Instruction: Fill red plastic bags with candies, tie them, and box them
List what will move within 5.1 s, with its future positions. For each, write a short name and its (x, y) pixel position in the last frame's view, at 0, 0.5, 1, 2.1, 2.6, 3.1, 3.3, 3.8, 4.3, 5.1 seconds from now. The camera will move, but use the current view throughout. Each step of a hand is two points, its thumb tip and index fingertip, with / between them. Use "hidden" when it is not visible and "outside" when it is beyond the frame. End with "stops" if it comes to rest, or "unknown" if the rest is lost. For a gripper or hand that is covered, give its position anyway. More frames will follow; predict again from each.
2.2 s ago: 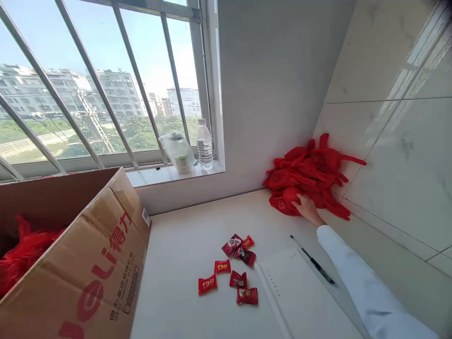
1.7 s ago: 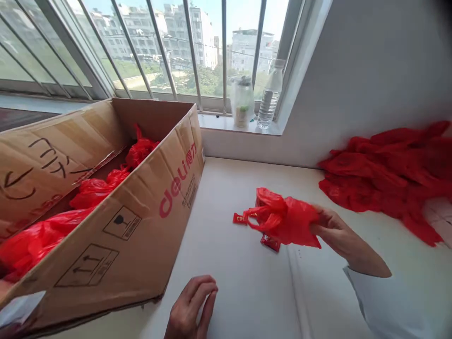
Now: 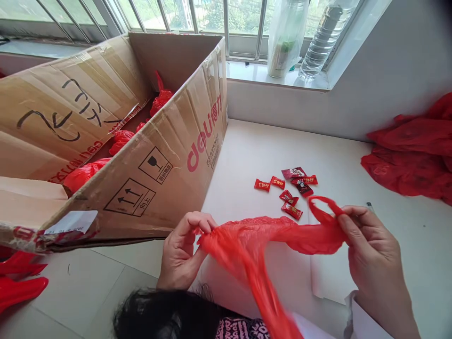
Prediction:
red plastic bag: (261, 240) (253, 256) (250, 246) (260, 236) (261, 233) (271, 244) (271, 236) (265, 231) (268, 241) (251, 233)
red candy with yellow lettering: hidden hidden hidden hidden hidden hidden (319, 197) (275, 189) stops
black and red wrapped candy: (302, 186) (302, 186) (302, 186) (302, 186) (302, 186) (302, 186) (302, 186) (300, 180) (327, 188) (249, 222)
left hand: (216, 235)/(211, 238) (231, 262)/(229, 270) (238, 297)/(242, 255) (214, 251)/(217, 216) (222, 232)/(226, 205) (227, 235)/(231, 204) (227, 234)/(230, 204) (224, 228)/(229, 201) (226, 237)/(231, 206) (227, 231)/(231, 201)
right hand: (342, 217)/(339, 216) (290, 277)/(268, 271) (276, 253)/(280, 226) (272, 249)/(248, 238) (279, 239)/(257, 228) unknown

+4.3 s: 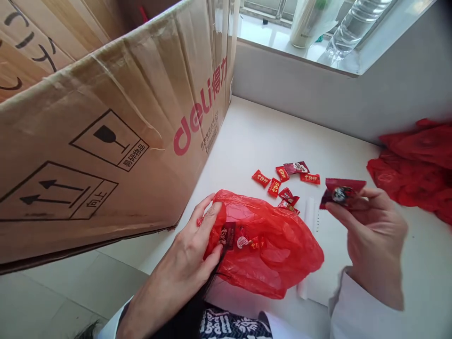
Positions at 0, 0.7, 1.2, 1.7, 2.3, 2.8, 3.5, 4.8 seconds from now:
red plastic bag: (265, 245) (244, 234) (247, 238) (257, 248) (263, 253) (272, 252) (265, 248) (263, 244)
black and red wrapped candy: (343, 193) (245, 223) stops
red and gold wrapped candy: (288, 208) (288, 208) (288, 208) (288, 204) (318, 218) hidden hidden hidden
right hand: (325, 204)/(342, 197) (260, 232)/(257, 200) (306, 243)/(299, 220) (302, 208)/(302, 204) (318, 232)/(332, 225) (284, 253)/(277, 233) (296, 264)/(264, 233) (288, 194)/(289, 193)

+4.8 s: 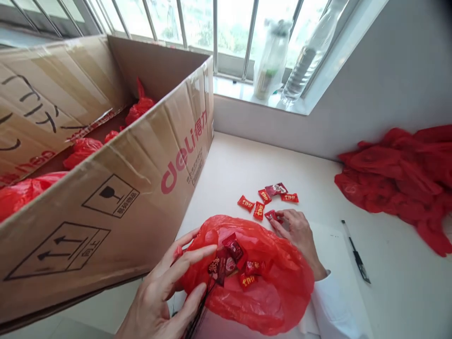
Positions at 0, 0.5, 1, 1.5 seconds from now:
red plastic bag: (251, 275) (254, 278) (255, 287) (248, 277)
small dark red wrapped candy: (273, 217) (284, 214) (295, 214) hidden
left hand: (198, 277)/(212, 250) (193, 309)/(208, 274) outside/(191, 313) (203, 329)/(196, 298)
right hand: (273, 218)/(275, 217) (281, 217)/(282, 214) (299, 222)/(298, 214) (284, 267)/(258, 253)

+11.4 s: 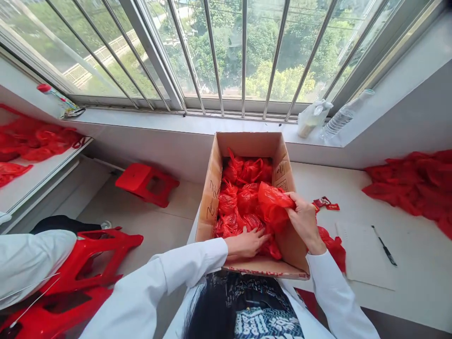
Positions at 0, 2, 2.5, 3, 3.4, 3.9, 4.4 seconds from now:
red plastic bag: (332, 250) (332, 250) (332, 250) (332, 250) (332, 250) (319, 233) (333, 241)
tied red bag of candies: (274, 205) (251, 199) (250, 198) (256, 193) (256, 193) (256, 193) hidden
left hand: (261, 251)/(265, 238) (240, 190)/(234, 187) (236, 164)/(232, 163) unknown
right hand: (289, 207)/(279, 200) (243, 184)/(243, 180) (281, 192)/(269, 191) (286, 220)/(289, 204) (297, 215)/(291, 204) (326, 240)/(322, 239) (361, 237)/(360, 238)

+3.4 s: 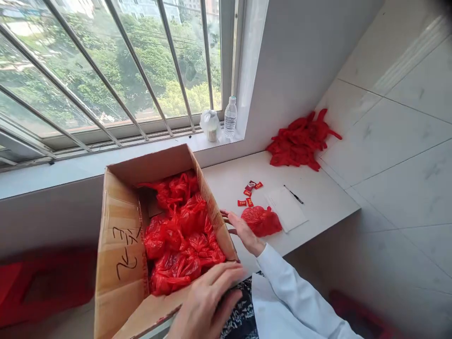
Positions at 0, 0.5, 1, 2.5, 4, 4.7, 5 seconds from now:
red plastic bag: (261, 221) (258, 218) (267, 218) (276, 228) (276, 229) (282, 231) (282, 223)
left hand: (233, 282)/(242, 264) (260, 228)/(266, 217) (251, 219)/(250, 219) (259, 239)/(254, 237) (271, 238)/(276, 251) (269, 245)/(274, 253) unknown
right hand: (226, 218)/(221, 210) (266, 219)/(263, 221) (281, 203)/(281, 204) (285, 226)/(278, 214) (283, 221)/(278, 223) (303, 220)/(295, 217) (316, 208)/(310, 209)

